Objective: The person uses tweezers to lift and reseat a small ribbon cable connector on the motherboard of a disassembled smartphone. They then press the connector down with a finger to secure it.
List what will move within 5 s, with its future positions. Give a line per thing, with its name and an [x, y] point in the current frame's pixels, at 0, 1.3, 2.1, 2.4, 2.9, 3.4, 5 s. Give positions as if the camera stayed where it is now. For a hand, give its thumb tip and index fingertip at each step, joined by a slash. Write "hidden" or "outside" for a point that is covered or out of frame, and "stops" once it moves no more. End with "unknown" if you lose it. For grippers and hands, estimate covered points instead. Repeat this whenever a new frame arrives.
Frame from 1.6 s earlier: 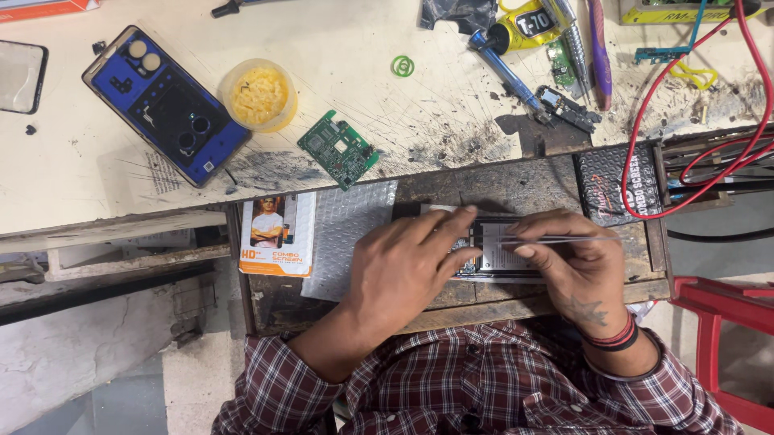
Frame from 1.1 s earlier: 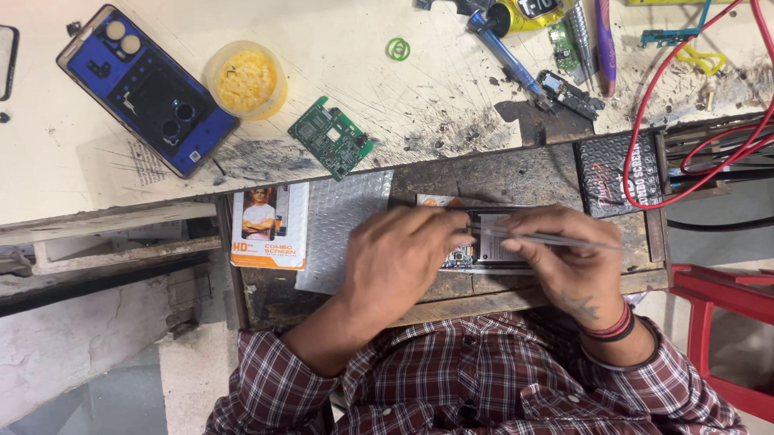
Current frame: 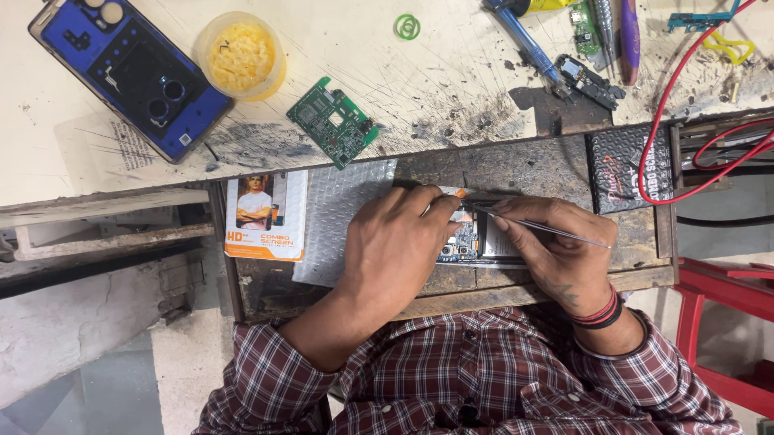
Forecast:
metal tweezers: [539, 227] [537, 227] [536, 227] [532, 228] [532, 244] [535, 239] hidden
right hand: [502, 221]/[507, 211] [501, 222]/[506, 212] [501, 223]/[505, 212] [500, 225]/[505, 214] [509, 232]/[503, 223] [509, 229]/[506, 224] outside

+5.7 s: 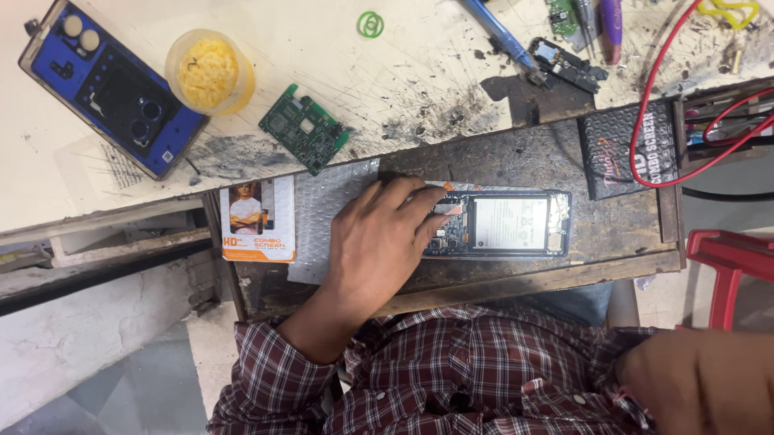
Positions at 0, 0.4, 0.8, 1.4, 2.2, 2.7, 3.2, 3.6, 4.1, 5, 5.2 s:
metal tweezers: hidden [612, 221] [597, 176] [566, 186] stops
opened smartphone with exposed motherboard and battery: [486, 224] [489, 219] [493, 218] [490, 214] [500, 215] [500, 214] [498, 215] [496, 216] [494, 216] [500, 220] [492, 218]
left hand: [445, 221]/[435, 194] [458, 253]/[450, 186] [459, 258]/[445, 178] [460, 260]/[443, 179] [469, 263]/[452, 185] [469, 262]/[452, 186] [468, 262]/[451, 186] [464, 263]/[448, 188] [465, 262]/[452, 186] [463, 258]/[442, 174] [457, 254]/[447, 191]
right hand: outside [624, 234]/[639, 225] [602, 194]/[619, 174] [521, 252]/[521, 192] [505, 266]/[486, 243] [506, 275]/[484, 239] [527, 276]/[485, 241] [529, 275]/[486, 240] [525, 269]/[485, 239] [499, 246]/[512, 182] [494, 239]/[506, 184]

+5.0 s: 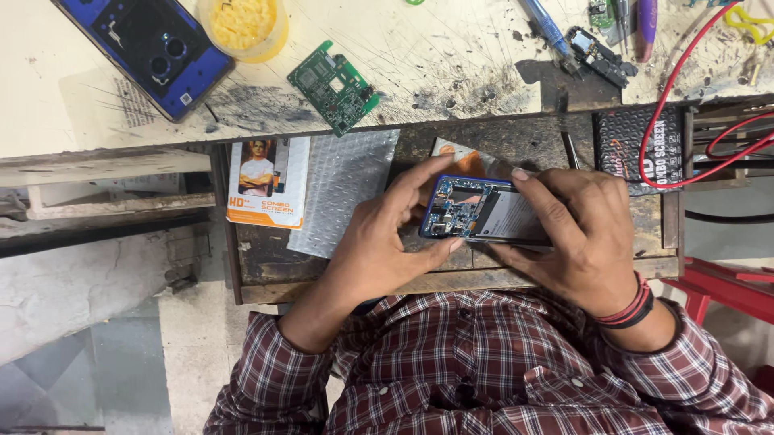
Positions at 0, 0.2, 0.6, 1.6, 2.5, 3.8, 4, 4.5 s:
opened smartphone with exposed motherboard and battery: [502, 211] [495, 209] [491, 212] [482, 210] stops
left hand: [461, 247]/[450, 160] [456, 243]/[452, 178] [453, 242]/[451, 199] [448, 236]/[445, 208] [445, 238]/[442, 204] [441, 242]/[440, 219] [443, 241]/[444, 210] [443, 237]/[441, 206]
right hand: [497, 240]/[519, 174] [493, 232]/[514, 174] [490, 234]/[512, 180] [484, 242]/[470, 229] [489, 258]/[453, 244] [483, 259]/[455, 246] [485, 258]/[455, 244] [483, 257]/[454, 239]

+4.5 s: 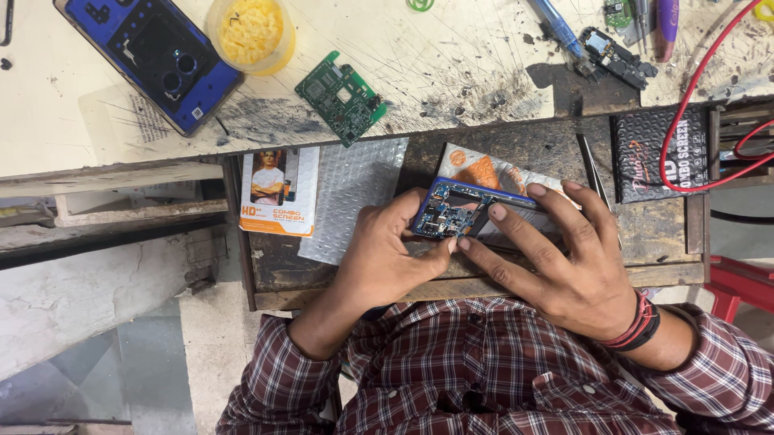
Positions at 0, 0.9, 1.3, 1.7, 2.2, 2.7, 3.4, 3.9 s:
opened smartphone with exposed motherboard and battery: [490, 217] [488, 215] [488, 215] [487, 217] [486, 217] [489, 206] stops
left hand: [455, 243]/[453, 212] [451, 239]/[450, 206] [451, 239]/[454, 208] [450, 239]/[450, 206] [449, 239]/[450, 204] [451, 231]/[447, 195] [446, 223]/[445, 205] [445, 225]/[445, 208]
right hand: [497, 264]/[467, 246] [500, 256]/[474, 232] unknown

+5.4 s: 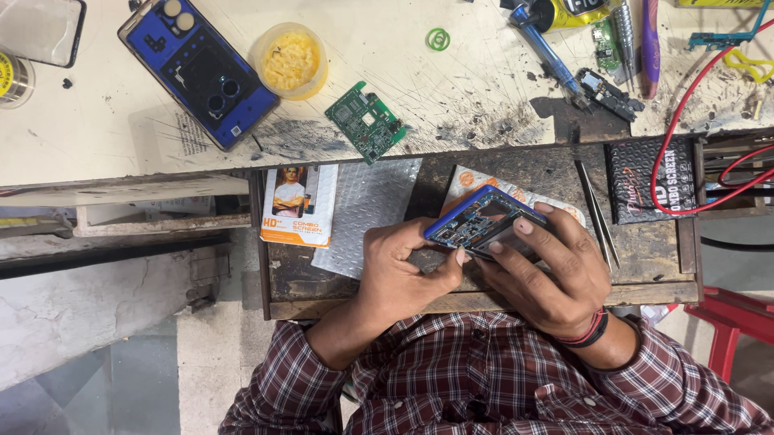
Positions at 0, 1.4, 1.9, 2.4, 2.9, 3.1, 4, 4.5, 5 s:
opened smartphone with exposed motherboard and battery: [496, 233] [494, 232] [490, 232] [488, 232] [490, 230] [492, 229] [499, 227] [502, 220] [506, 219]
left hand: [462, 253]/[456, 243] [461, 253]/[460, 237] [459, 251]/[457, 240] [456, 251]/[455, 242] [460, 249]/[460, 237] [459, 248]/[462, 237] [461, 251]/[463, 234] [422, 223]/[429, 208] [425, 221]/[431, 213]
right hand: [480, 260]/[498, 247] [477, 261]/[494, 246] [476, 260]/[492, 247] [474, 259]/[488, 249] [475, 256]/[492, 244] [476, 258]/[494, 244] [477, 254]/[499, 237] [492, 258]/[506, 230] [504, 261]/[507, 223]

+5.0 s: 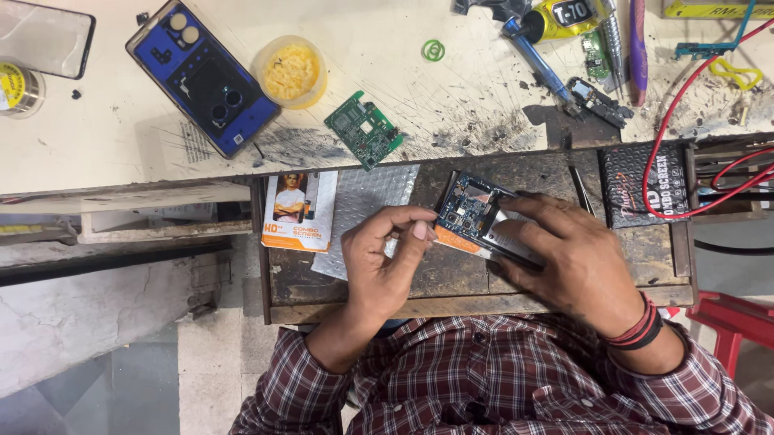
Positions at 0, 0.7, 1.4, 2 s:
left hand: [424, 225]/[430, 217] [459, 241]/[451, 200] [475, 266]/[466, 176] [478, 262]/[456, 180]
right hand: [501, 265]/[504, 228] [505, 267]/[507, 200] [519, 268]/[528, 199] [518, 261]/[534, 195]

